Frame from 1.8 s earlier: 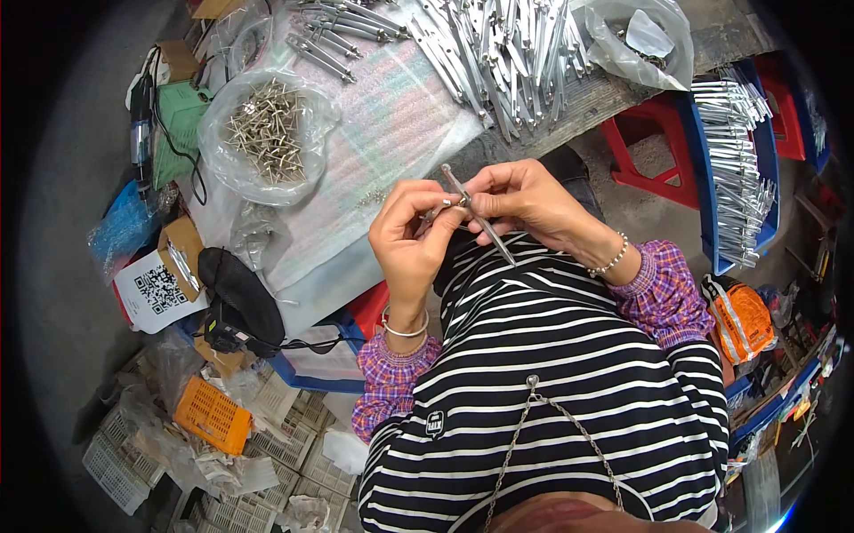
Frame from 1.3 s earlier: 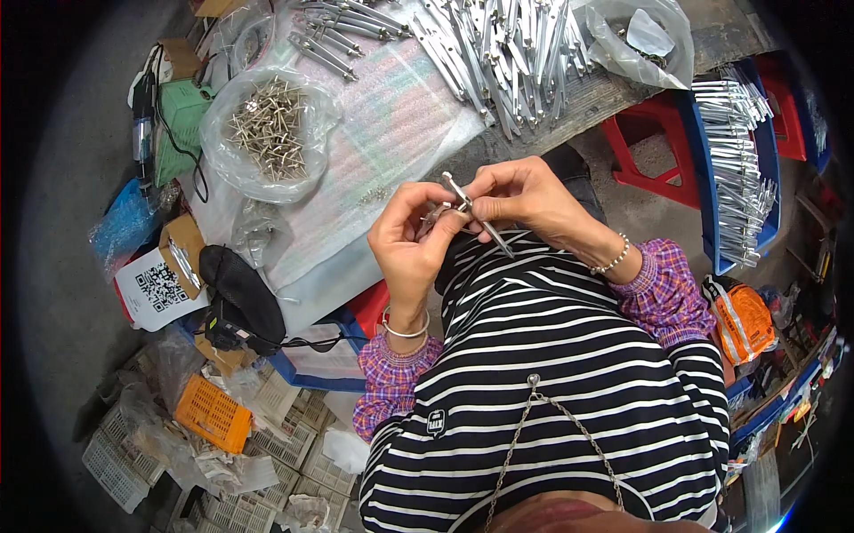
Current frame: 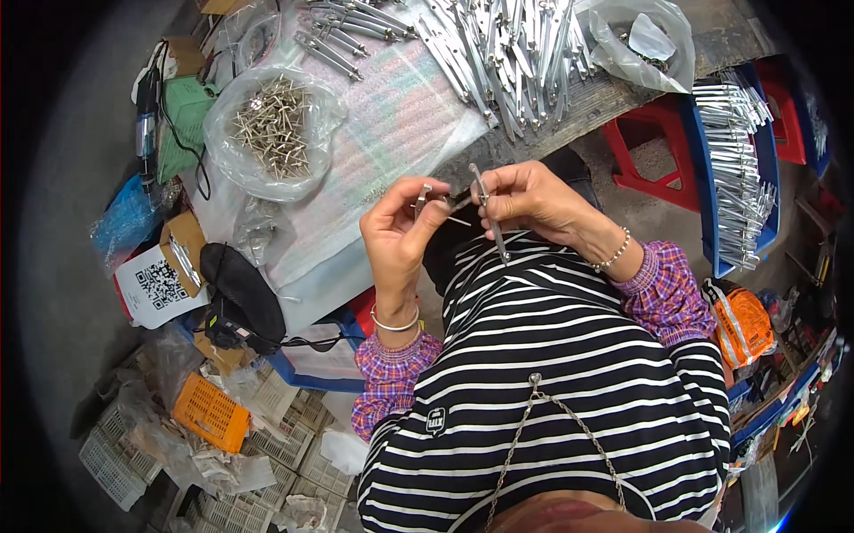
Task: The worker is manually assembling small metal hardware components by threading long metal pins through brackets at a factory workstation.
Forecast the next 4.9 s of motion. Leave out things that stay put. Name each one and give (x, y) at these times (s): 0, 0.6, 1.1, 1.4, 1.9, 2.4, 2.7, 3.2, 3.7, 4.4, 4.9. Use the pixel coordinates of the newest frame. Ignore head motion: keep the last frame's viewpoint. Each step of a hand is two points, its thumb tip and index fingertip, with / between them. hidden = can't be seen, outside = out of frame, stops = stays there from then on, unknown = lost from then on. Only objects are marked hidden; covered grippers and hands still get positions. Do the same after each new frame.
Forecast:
silver metal bar: (490, 213) (499, 209) (498, 209) (500, 196) (498, 205) (497, 208) (504, 197) stops
silver metal bar: (420, 203) (446, 212) (453, 219) (452, 224) (439, 226) (434, 227) (445, 228) (453, 214) (451, 214) (458, 226) (455, 214)
threaded metal pin with thumbwheel: (450, 217) (472, 207) (475, 210) (483, 206) (476, 205) (471, 208) (482, 209) (486, 201) (484, 199) (484, 202) (484, 195)
left hand: (443, 203)/(438, 189) (466, 214)/(460, 196) (470, 217)/(468, 200) (470, 213)/(473, 202) (469, 217)/(466, 208) (462, 216)/(463, 210) (466, 217)/(469, 208) (478, 211)/(477, 200) (474, 210)/(475, 203) (473, 206)/(476, 200) (472, 200)/(474, 191)
right hand: (483, 207)/(473, 204) (497, 194)/(485, 191) (499, 197)/(490, 192) (500, 204)/(495, 195) (496, 205)/(489, 190) (495, 207)/(490, 200) (507, 206)/(502, 200) (508, 199)/(503, 184) (505, 197)/(501, 181) (503, 204)/(499, 184) (506, 196)/(499, 176)

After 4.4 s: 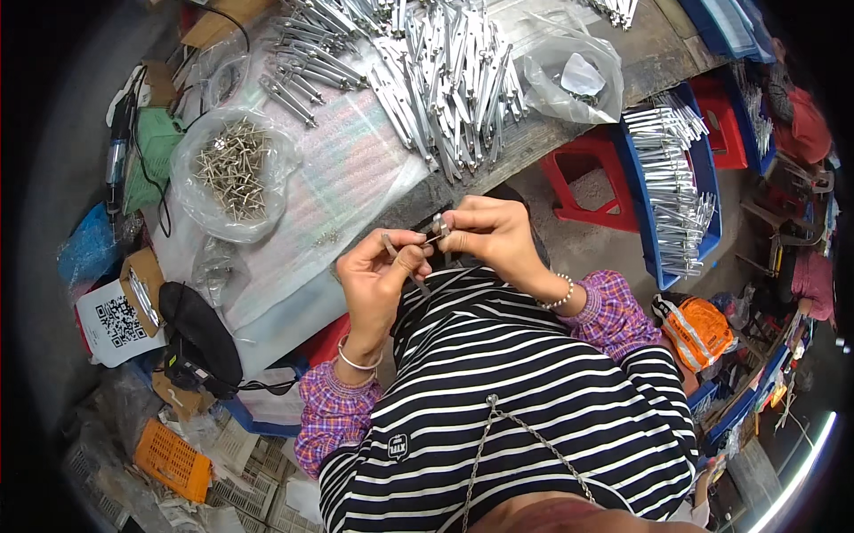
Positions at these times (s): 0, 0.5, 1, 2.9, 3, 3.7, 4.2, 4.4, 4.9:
silver metal bar: (403, 264) (400, 253) (401, 242) (417, 234) stops
threaded metal pin with thumbwheel: (427, 241) (427, 234) (439, 234) (427, 224) (427, 225) (436, 220) (436, 226) (436, 229) (426, 222)
left hand: (416, 245)/(420, 239) (416, 239)/(417, 231) (427, 241)/(430, 235) (418, 230)/(416, 215) (418, 230)/(415, 216) (424, 229)/(415, 211) (425, 232)/(420, 219) (428, 233)/(422, 223) (421, 226)/(414, 211)

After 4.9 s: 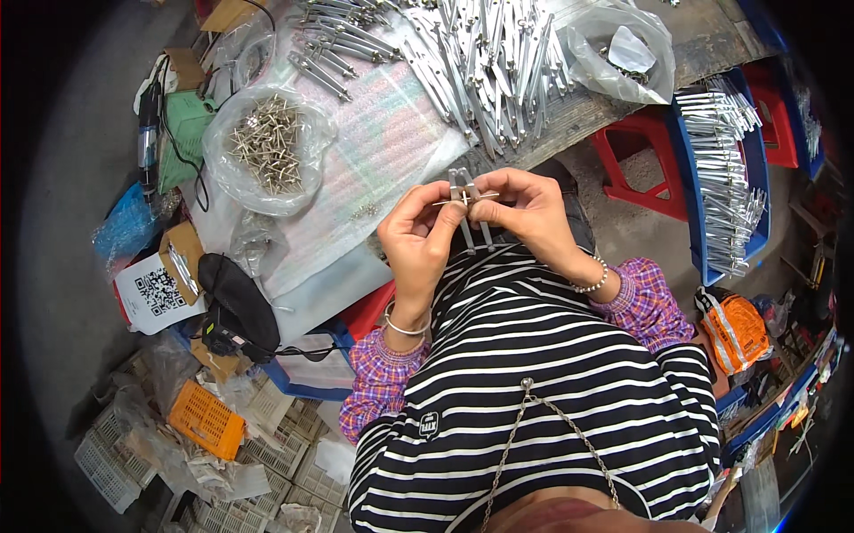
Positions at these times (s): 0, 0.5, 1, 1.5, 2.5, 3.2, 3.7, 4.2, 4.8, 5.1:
silver metal bar: (478, 208) (474, 231) (484, 203) (483, 219) (489, 238) (495, 218) (486, 208) (484, 208) (478, 205) (480, 202)
silver metal bar: (462, 211) (462, 240) (486, 252) (466, 217) (445, 216) (476, 211) (470, 209) (468, 214) (458, 204) (461, 202)
threaded metal pin with thumbwheel: (464, 199) (467, 225) (466, 228) (473, 222) (475, 237) (484, 211) (474, 204) (473, 205) (469, 203) (468, 196)
left hand: (459, 202)/(452, 187) (461, 226)/(460, 209) (460, 229)/(456, 218) (462, 225)/(457, 214) (450, 203)/(411, 161) (478, 224)/(470, 193) (468, 213)/(462, 192) (466, 216)/(461, 199) (459, 210)/(455, 194) (467, 207)/(455, 183)
right hand: (476, 213)/(473, 192) (492, 218)/(483, 198) (477, 241)/(474, 162) (482, 232)/(473, 197) (488, 243)/(482, 225) (494, 219)/(488, 200) (489, 216)/(482, 197) (486, 216)/(479, 195) (486, 221)/(478, 206) (484, 227)/(476, 218)

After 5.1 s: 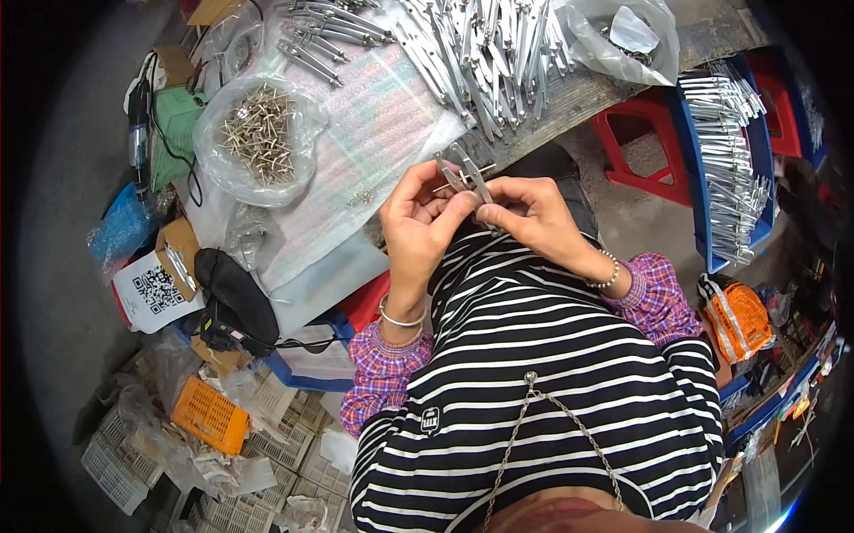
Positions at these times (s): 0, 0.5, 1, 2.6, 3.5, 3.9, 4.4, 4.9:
silver metal bar: (479, 187) (474, 192) (474, 192) (498, 196) (483, 180) (484, 188) stops
silver metal bar: (459, 187) (453, 195) (455, 196) (476, 191) (469, 193) stops
threaded metal pin with thumbwheel: (466, 180) (460, 190) (459, 185) (488, 193) (473, 178) stops
left hand: (465, 192)/(452, 167) (469, 195)/(458, 179) (465, 195)/(455, 176) (487, 210)/(464, 155) (468, 182)/(464, 169) (477, 190)/(472, 185) (474, 196)/(467, 172) (466, 183)/(461, 170)
right hand: (483, 212)/(475, 203) (483, 217)/(475, 210) (482, 216)/(472, 212) (500, 201)/(496, 187) (483, 215)/(474, 211) stops

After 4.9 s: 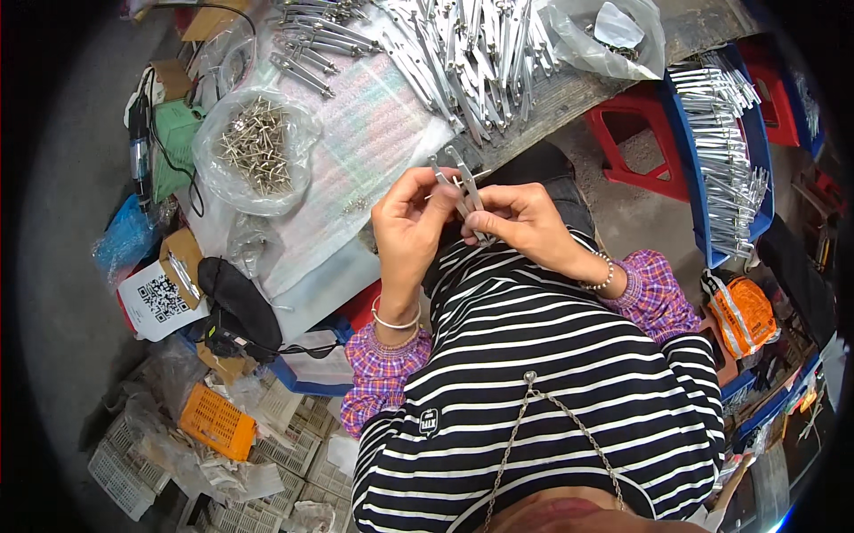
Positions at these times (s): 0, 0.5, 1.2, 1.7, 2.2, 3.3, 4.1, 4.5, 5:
silver metal bar: (471, 191) (467, 194) (472, 192) (495, 227) (480, 199) (474, 193) stops
silver metal bar: (455, 197) (447, 197) (456, 199) (475, 223) (482, 246) (454, 198) stops
threaded metal pin with thumbwheel: (459, 185) (455, 193) (459, 187) (480, 220) (481, 201) (463, 190) stops
left hand: (455, 188)/(450, 175) (465, 201)/(450, 190) (463, 201)/(444, 168) (457, 216)/(462, 184) (480, 217)/(451, 154) (459, 190)/(459, 184) (467, 200)/(454, 177) (467, 196)/(459, 182) (465, 188)/(461, 188)
right hand: (472, 221)/(464, 221) (473, 222)/(463, 220) (480, 203)/(470, 197) (492, 218)/(479, 205) (490, 211)/(486, 194) (479, 217)/(470, 206) (477, 220)/(467, 210) stops

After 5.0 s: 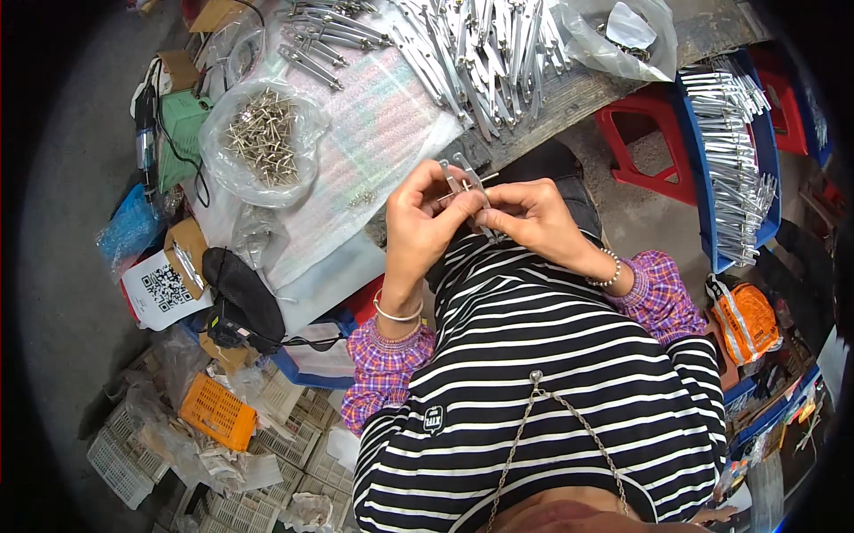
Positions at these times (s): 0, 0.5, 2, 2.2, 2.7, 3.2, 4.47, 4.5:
threaded metal pin with thumbwheel: (467, 187) (466, 185) (466, 185) (465, 185) (467, 187) (467, 181) (459, 175) (463, 170)
left hand: (473, 184)/(469, 184) (468, 187)/(463, 187) (472, 193)/(462, 186) (471, 189)/(465, 183) (473, 197)/(462, 187) (473, 192)/(461, 183) (456, 180)/(454, 171) (453, 177)/(451, 167)
right hand: (484, 215)/(475, 209) (482, 214)/(474, 208) (483, 214)/(474, 208) (483, 213)/(473, 207) (483, 214)/(473, 207) (481, 212)/(472, 208) (486, 203)/(470, 191) (489, 200)/(472, 186)

